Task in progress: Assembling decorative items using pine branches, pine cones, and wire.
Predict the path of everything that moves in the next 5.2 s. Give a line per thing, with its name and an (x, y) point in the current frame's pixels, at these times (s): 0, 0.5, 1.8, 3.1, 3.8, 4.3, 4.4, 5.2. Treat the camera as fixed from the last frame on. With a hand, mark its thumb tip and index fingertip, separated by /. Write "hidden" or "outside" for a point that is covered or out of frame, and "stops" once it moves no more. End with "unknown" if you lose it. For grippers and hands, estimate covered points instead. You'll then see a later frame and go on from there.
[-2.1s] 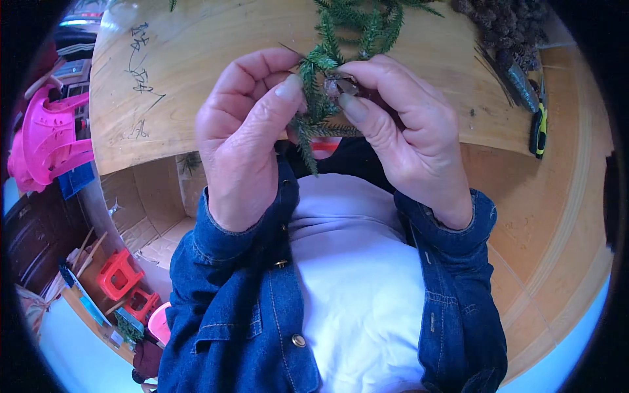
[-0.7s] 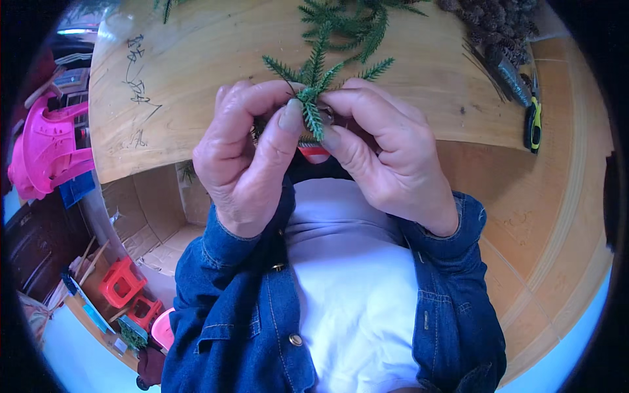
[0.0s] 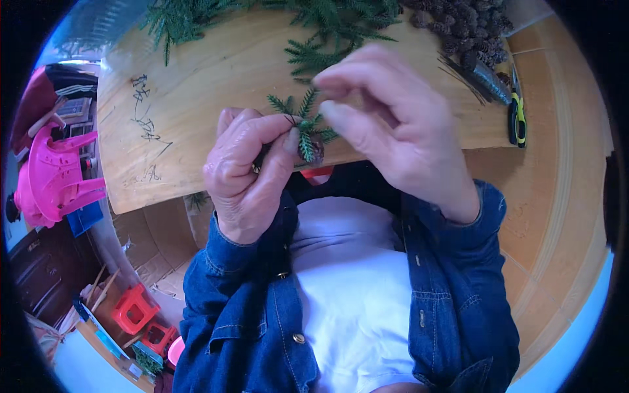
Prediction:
pine sprig ornament with wired pine cone: (307, 136) (312, 143) (320, 152) (331, 156) (336, 150) (337, 182) (337, 179) (340, 165)
left hand: (292, 136)/(288, 126) (300, 131)/(301, 125) (304, 148)/(308, 137) (316, 159)/(321, 145) (318, 156)/(326, 140) (323, 174)/(330, 164) (321, 175)/(329, 163) (320, 162)/(327, 147)
right hand: (331, 117)/(332, 91) (310, 114)/(316, 105) (344, 140)/(340, 124) (359, 135)/(358, 113) (354, 164)/(371, 165) (366, 181)/(359, 161) (361, 178)/(363, 161) (355, 150)/(358, 130)

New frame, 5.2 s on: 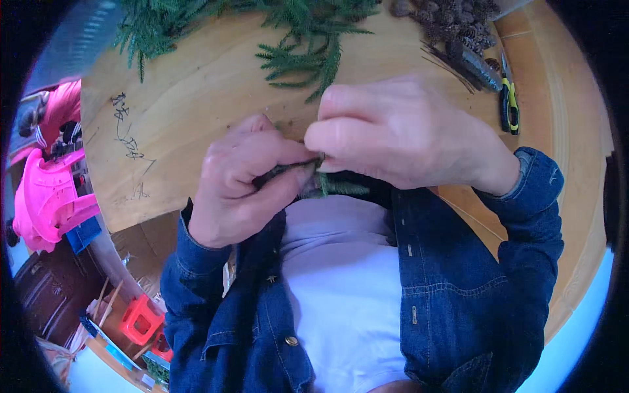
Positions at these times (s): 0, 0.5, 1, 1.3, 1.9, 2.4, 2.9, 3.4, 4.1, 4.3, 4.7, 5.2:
pine sprig ornament with wired pine cone: (320, 177) (311, 162) (301, 154) (304, 160) (296, 160) (291, 152) (289, 153) (285, 150) (285, 158) (286, 156) (290, 166) (289, 168)
yellow and black needle-nose pliers: (508, 96) (508, 96) (508, 96) (508, 96) (508, 96) (505, 91) (533, 131) (361, 151) (382, 142) (383, 142) (376, 147) (371, 130)
left hand: (301, 174)/(306, 159) (298, 169)/(302, 156) (288, 142)/(293, 121) (287, 146)/(295, 118) (277, 145)/(289, 131) (269, 132)/(282, 114) (273, 129)/(287, 111) (266, 126)/(276, 110) (280, 126)/(286, 119) (278, 122)/(286, 115) (283, 131)/(291, 125) (273, 124)/(286, 124)
right hand: (334, 161)/(334, 141) (335, 152)/(345, 125) (306, 142)/(316, 117) (316, 117)/(311, 116) (343, 112)/(343, 110) (502, 109)/(514, 110) (537, 153)/(523, 138) (387, 206)/(376, 181) (403, 199)/(394, 172) (409, 199)/(398, 172) (403, 193)/(390, 171) (409, 157)/(411, 148)

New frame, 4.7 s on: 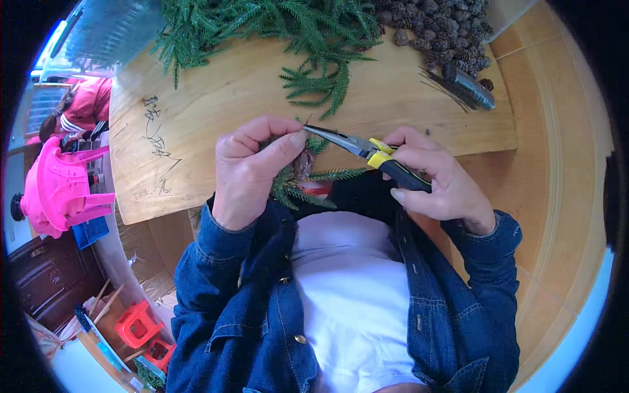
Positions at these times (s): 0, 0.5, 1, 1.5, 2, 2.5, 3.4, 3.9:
pine sprig ornament with wired pine cone: (302, 167) (301, 168) (296, 173) (298, 183) (297, 183) (304, 186) (313, 173) (325, 177)
yellow and black needle-nose pliers: (377, 156) (373, 141) (381, 147) (374, 156) (382, 149) (373, 159) (384, 171) (391, 171)
left hand: (298, 136)/(305, 132) (290, 129)/(300, 131) (289, 139)/(298, 137) (291, 149)/(300, 149) (286, 151)/(296, 144) (297, 152)/(308, 149) (298, 159)/(296, 148) (296, 162)/(296, 148)
right hand: (402, 198)/(390, 177) (407, 166)/(408, 157) (409, 178)/(399, 160) (412, 189)/(387, 171) (419, 188)/(397, 170) (411, 184)/(396, 168) (429, 224)/(402, 199) (434, 213)/(417, 200)

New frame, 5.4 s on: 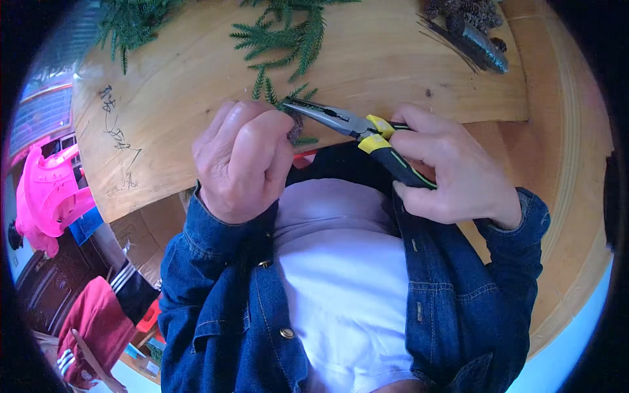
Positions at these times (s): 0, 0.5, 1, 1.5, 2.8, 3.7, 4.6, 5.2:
pine sprig ornament with wired pine cone: (294, 118) (282, 126) (269, 128) (266, 152) (230, 148) (125, 134) hidden hidden
yellow and black needle-nose pliers: (374, 134) (370, 131) (375, 128) (368, 136) (528, 83) (524, 80) stops
left hand: (279, 130)/(283, 119) (266, 131)/(268, 122) (246, 128)/(246, 120) (233, 132)/(225, 114) (190, 124)/(185, 114) (101, 128)/(104, 120) outside (394, 3)/(404, 1)
right hand: (412, 184)/(409, 161) (409, 180)/(403, 161) (412, 189)/(404, 163) (414, 204)/(400, 174) (517, 99)/(522, 99) (467, 58)/(468, 59) (466, 56)/(471, 56) (464, 49)/(467, 45)

